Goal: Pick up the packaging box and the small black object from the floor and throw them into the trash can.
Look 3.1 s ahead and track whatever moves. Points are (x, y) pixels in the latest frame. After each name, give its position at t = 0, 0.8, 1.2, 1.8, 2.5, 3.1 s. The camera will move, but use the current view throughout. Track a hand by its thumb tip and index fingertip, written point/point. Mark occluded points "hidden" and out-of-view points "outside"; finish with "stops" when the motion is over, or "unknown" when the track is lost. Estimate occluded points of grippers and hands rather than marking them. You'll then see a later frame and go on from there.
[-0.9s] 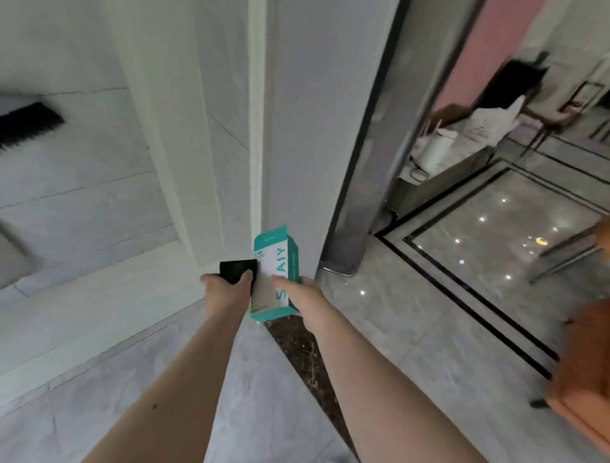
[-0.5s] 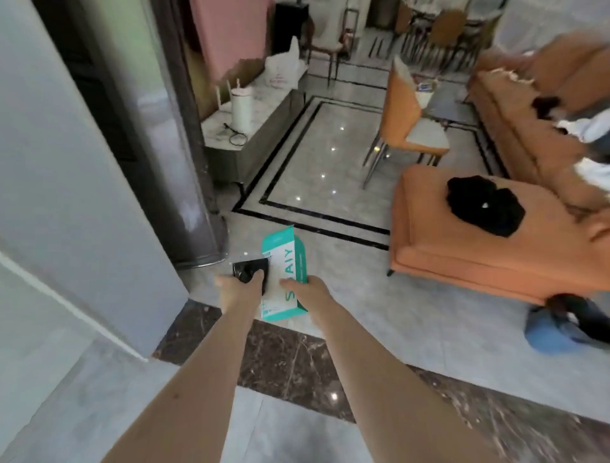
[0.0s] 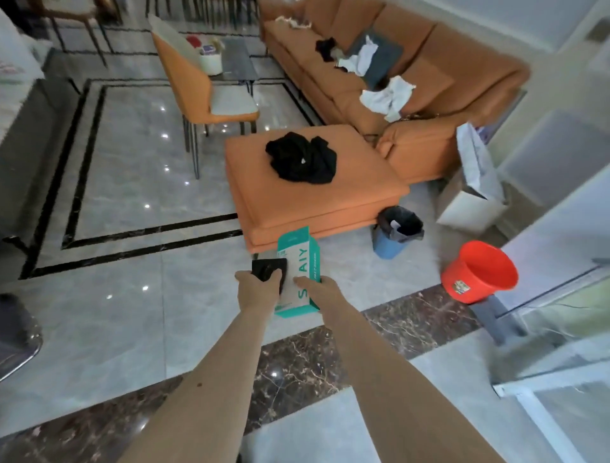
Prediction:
teal and white packaging box: (298, 272) (402, 205) (439, 186) (443, 162) (435, 183) (422, 200)
small black object: (269, 270) (384, 192) (423, 175) (431, 157) (421, 172) (416, 194)
left hand: (275, 269)/(257, 276) (388, 195)/(375, 191) (426, 177)/(412, 173) (435, 155)/(421, 156) (425, 172)/(416, 173) (417, 195)/(411, 195)
right hand: (295, 282)/(299, 285) (396, 206)/(398, 215) (435, 185)/(435, 194) (442, 158)/(442, 167) (438, 180)/(441, 189) (429, 198)/(428, 208)

